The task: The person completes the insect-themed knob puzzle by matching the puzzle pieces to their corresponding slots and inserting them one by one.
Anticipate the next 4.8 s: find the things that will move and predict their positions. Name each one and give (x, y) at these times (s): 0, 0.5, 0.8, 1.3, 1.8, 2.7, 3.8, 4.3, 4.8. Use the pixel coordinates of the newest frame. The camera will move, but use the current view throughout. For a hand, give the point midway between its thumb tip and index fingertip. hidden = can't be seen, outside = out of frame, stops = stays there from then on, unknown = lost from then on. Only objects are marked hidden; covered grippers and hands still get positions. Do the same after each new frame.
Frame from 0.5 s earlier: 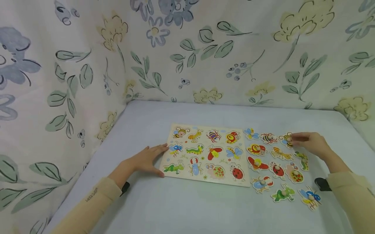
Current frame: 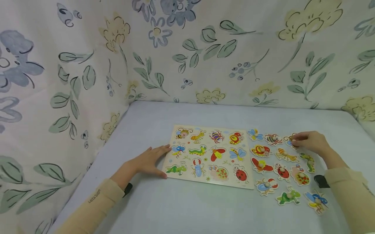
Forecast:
bee puzzle piece with blue wings: (292, 140) (288, 138) (286, 137) (265, 135) (255, 136) (235, 138) (210, 137) (198, 137) (194, 137)

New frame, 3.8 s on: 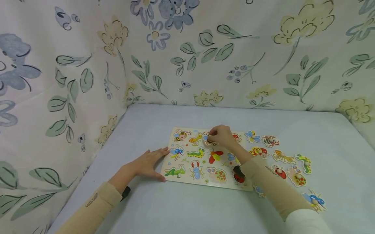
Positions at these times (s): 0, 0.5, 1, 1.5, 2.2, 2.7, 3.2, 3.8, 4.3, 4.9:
bee puzzle piece with blue wings: (208, 139) (196, 139) (192, 140) (183, 137) (180, 136) (178, 135) (178, 135) (178, 135) (179, 135) (182, 136)
right hand: (208, 138) (196, 137) (192, 139) (184, 139) (180, 136) (178, 136) (178, 137) (179, 137) (180, 137) (200, 135)

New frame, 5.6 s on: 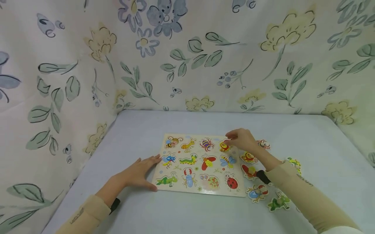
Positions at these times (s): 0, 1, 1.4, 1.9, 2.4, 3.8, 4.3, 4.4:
orange ant puzzle piece: hidden (274, 159) (274, 159) (264, 155) (242, 152) (189, 147) (186, 148) (186, 148)
right hand: (226, 139) (275, 160) (274, 160) (264, 155) (241, 152) (193, 150) (188, 148) (188, 148)

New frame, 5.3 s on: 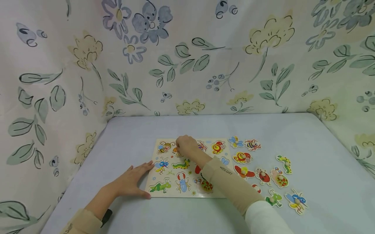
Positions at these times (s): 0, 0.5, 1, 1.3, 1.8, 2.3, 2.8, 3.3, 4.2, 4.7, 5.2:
right hand: (177, 150) (178, 150) (178, 151) (181, 150) (195, 147) (218, 142) (247, 141) (252, 147) (253, 146) (255, 145) (249, 146)

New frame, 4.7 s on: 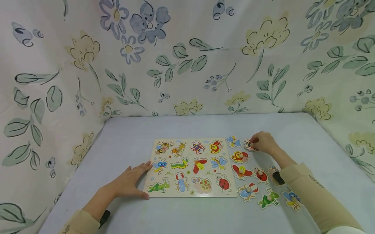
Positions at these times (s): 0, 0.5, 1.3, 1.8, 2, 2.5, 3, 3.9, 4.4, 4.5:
striped spider puzzle piece: (250, 144) (247, 145) (239, 146) (236, 146) (234, 146) (228, 147) (220, 149) (208, 149) (203, 149) (202, 149)
right hand: (252, 145) (247, 146) (239, 146) (235, 147) (234, 147) (227, 147) (218, 148) (208, 150) (202, 149) (201, 149)

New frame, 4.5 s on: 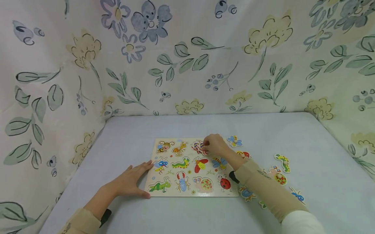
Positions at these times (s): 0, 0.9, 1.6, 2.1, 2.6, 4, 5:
right hand: (202, 149) (197, 147) (195, 148) (195, 148) (196, 148) (208, 147) (232, 150)

